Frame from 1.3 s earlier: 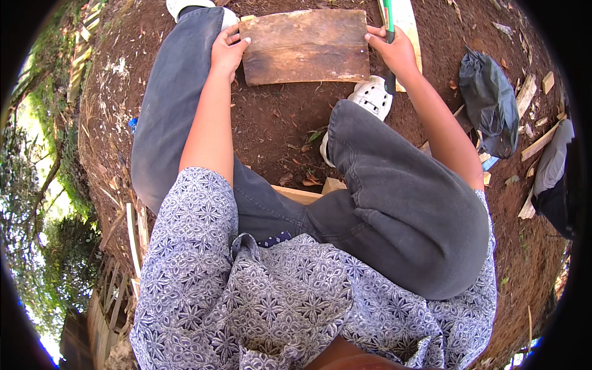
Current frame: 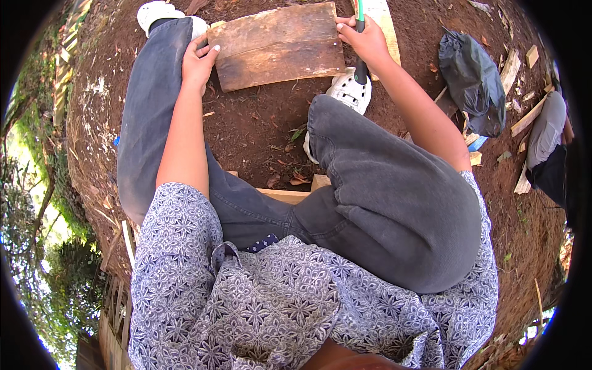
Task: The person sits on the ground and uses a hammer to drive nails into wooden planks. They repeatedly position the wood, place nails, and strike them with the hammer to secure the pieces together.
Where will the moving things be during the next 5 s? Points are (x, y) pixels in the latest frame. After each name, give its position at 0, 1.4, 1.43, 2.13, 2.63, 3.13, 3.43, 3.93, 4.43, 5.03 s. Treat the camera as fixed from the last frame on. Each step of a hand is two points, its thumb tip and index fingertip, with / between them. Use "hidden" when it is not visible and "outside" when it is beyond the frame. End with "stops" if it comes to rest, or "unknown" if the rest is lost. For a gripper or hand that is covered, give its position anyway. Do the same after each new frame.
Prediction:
wooden plank with one pale face and one brown face: (273, 26) (260, 24) (262, 23) (272, 17) (269, 18) (273, 27) (271, 28) (263, 31) (266, 30) (274, 27)
green-handled claw hammer: (360, 28) (364, 20) (365, 20) (374, 10) (357, 15) (359, 20) (358, 20) (359, 15) (358, 21) (357, 25)
left hand: (220, 47)/(207, 37) (209, 37)/(206, 30) (209, 37)/(206, 29) (201, 35)/(210, 41) (209, 40)/(210, 43) (212, 53)/(211, 55) (213, 54)/(214, 53) (211, 57)/(216, 50) (220, 52)/(213, 45) (217, 53)/(212, 44)
right hand: (340, 25)/(349, 26) (343, 17)/(353, 23) (344, 17)/(353, 23) (357, 2)/(355, 2) (343, 8)/(343, 11) (345, 18)/(343, 17) (346, 19)/(343, 19) (348, 17)/(346, 20) (343, 22)/(347, 27) (341, 24)/(347, 27)

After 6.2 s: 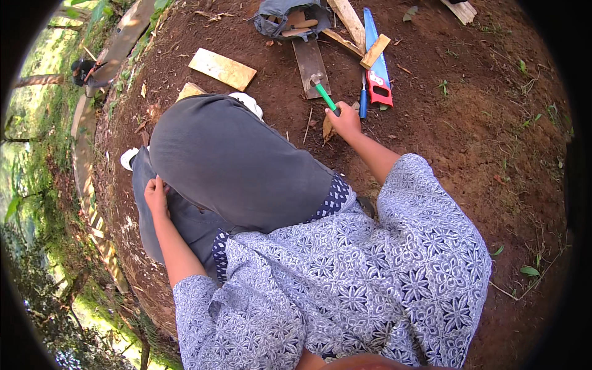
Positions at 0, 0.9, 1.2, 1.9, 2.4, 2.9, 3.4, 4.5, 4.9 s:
green-handled claw hammer: (328, 100) (314, 80) stops
left hand: (159, 173)/(162, 182) (111, 235)/(111, 229) (115, 249)/(115, 245) (114, 235)/(116, 231) (115, 231)/(117, 228) (116, 231)/(118, 227) (124, 191)/(123, 185) (196, 93)/(193, 82) (202, 96)/(199, 91)
right hand: (327, 109)/(335, 110) (307, 21)/(309, 20) (315, 12)/(323, 7) (318, 13)/(326, 8) (320, 13)/(327, 8) (322, 13)/(328, 9) (305, 25)/(305, 25) (210, 78)/(218, 73) (207, 83)/(216, 83)

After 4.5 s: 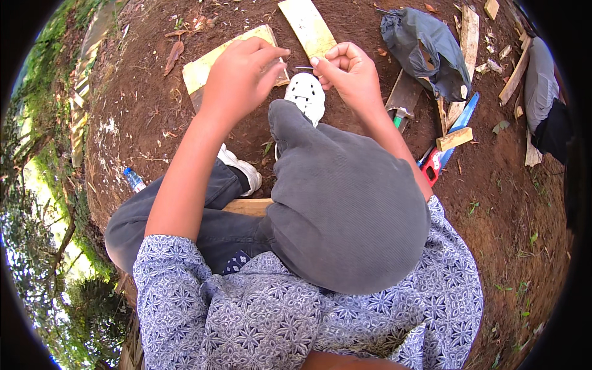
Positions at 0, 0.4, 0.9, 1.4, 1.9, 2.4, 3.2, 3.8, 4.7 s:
green-handled claw hammer: (398, 121) (398, 121) (398, 121) (398, 121) (389, 129) (391, 129) (414, 99) (340, 68) (318, 62)
small metal nail: (303, 68) (289, 60) (261, 35) hidden hidden hidden hidden (260, 37) (267, 37)
left hand: (285, 69)/(290, 52) (281, 64)/(279, 53) (262, 34)/(260, 32) (259, 30)/(258, 24) (242, 35)/(239, 28) (250, 29)/(246, 23) (264, 37)/(260, 33) (263, 38)/(260, 36) (268, 37)/(265, 36)
right hand: (312, 60)/(324, 59) (299, 57)/(308, 61) (278, 78)/(281, 81) (366, 116)/(368, 112) (375, 146)/(383, 143) (380, 150)/(383, 149) (393, 139)/(393, 140) (342, 94)/(345, 105) (317, 89)/(318, 95)

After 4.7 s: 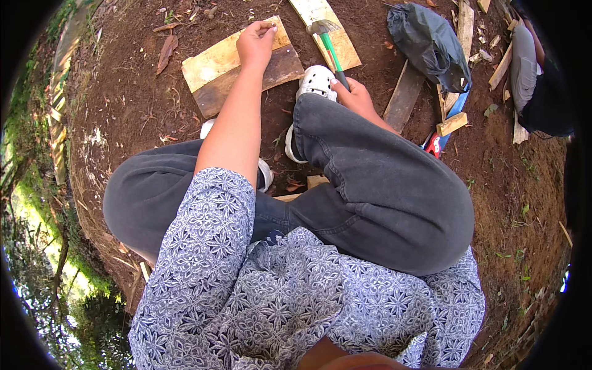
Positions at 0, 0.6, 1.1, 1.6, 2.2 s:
green-handled claw hammer: (333, 56) (332, 54) (329, 31) (310, 33) (302, 47)
right hand: (332, 82)/(330, 88) (336, 78)/(330, 79) (335, 60)/(337, 61) (318, 60)/(317, 61) (317, 67)/(318, 65)

